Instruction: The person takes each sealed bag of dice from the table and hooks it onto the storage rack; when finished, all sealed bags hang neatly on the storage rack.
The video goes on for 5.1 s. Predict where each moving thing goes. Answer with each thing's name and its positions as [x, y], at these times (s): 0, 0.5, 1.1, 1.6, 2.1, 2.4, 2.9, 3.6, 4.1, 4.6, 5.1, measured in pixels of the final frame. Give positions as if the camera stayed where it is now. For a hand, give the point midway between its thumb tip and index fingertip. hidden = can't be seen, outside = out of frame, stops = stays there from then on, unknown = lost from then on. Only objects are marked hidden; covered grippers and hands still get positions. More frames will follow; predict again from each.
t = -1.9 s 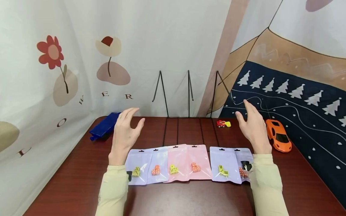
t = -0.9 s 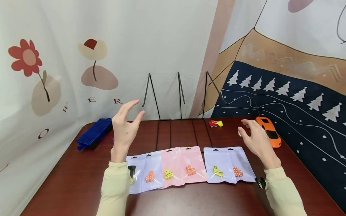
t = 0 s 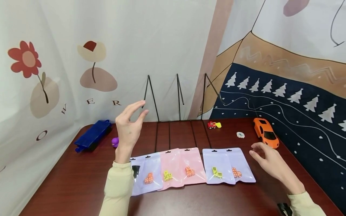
lavender bag of orange dice: [241, 164] [241, 164] [241, 164] [241, 166] [242, 165] [244, 166] [245, 164] [246, 162] [245, 154] [243, 149] [239, 143]
right hand: [247, 150] [248, 168] [246, 176] [246, 176] [249, 174] [253, 174] [256, 173] [257, 172] [255, 165] [252, 160] [249, 153]

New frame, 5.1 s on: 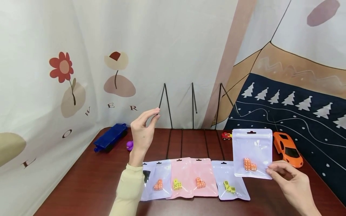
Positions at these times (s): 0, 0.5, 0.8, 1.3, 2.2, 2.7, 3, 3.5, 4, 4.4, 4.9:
lavender bag of orange dice: [252, 154] [248, 144] [244, 139] [240, 137] [235, 133] [233, 128] [232, 125] [230, 121] [229, 117] [228, 114] [226, 112]
right hand: [265, 167] [259, 159] [254, 154] [250, 151] [245, 146] [242, 142] [241, 139] [239, 135] [236, 129] [235, 127] [232, 124]

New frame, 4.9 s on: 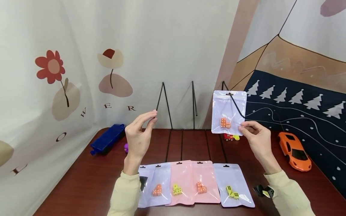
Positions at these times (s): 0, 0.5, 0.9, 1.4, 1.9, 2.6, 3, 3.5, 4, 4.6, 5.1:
lavender bag of orange dice: [229, 113] [227, 110] [227, 106] [225, 104] stops
right hand: [236, 126] [233, 122] [233, 119] [231, 116] [230, 115] [234, 114] [234, 117] [239, 128] [243, 140] [244, 157] [244, 168]

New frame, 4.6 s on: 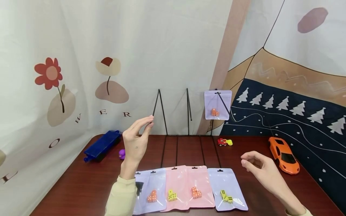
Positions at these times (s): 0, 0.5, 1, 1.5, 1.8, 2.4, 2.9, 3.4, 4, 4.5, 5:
lavender bag of yellow dice: [227, 188] [227, 188] [227, 188] [227, 188] [227, 188] [227, 188] [227, 188] [229, 186] [232, 184] [232, 180] [230, 176]
right hand: [237, 159] [237, 170] [234, 182] [237, 191] [238, 193] [239, 196] [238, 197] [240, 193] [240, 192] [240, 190] [240, 187]

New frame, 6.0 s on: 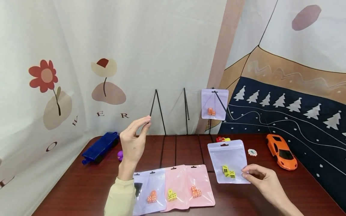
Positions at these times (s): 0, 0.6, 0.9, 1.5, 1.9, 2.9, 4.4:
lavender bag of yellow dice: [229, 162] [231, 150] [232, 145] [234, 140] [231, 140] [228, 133] [222, 122]
right hand: [238, 173] [240, 162] [240, 157] [242, 153] [238, 152] [234, 145] [227, 133]

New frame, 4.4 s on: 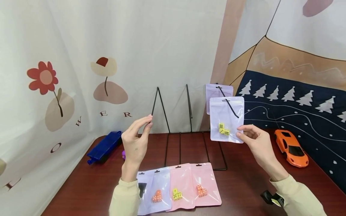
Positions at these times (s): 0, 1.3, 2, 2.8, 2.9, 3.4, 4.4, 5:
lavender bag of yellow dice: [227, 119] [222, 112] [220, 108] [220, 106] [220, 105] [220, 105] [219, 102] [219, 102]
right hand: [233, 131] [226, 122] [223, 118] [224, 116] [225, 115] [226, 114] [227, 118] [215, 134]

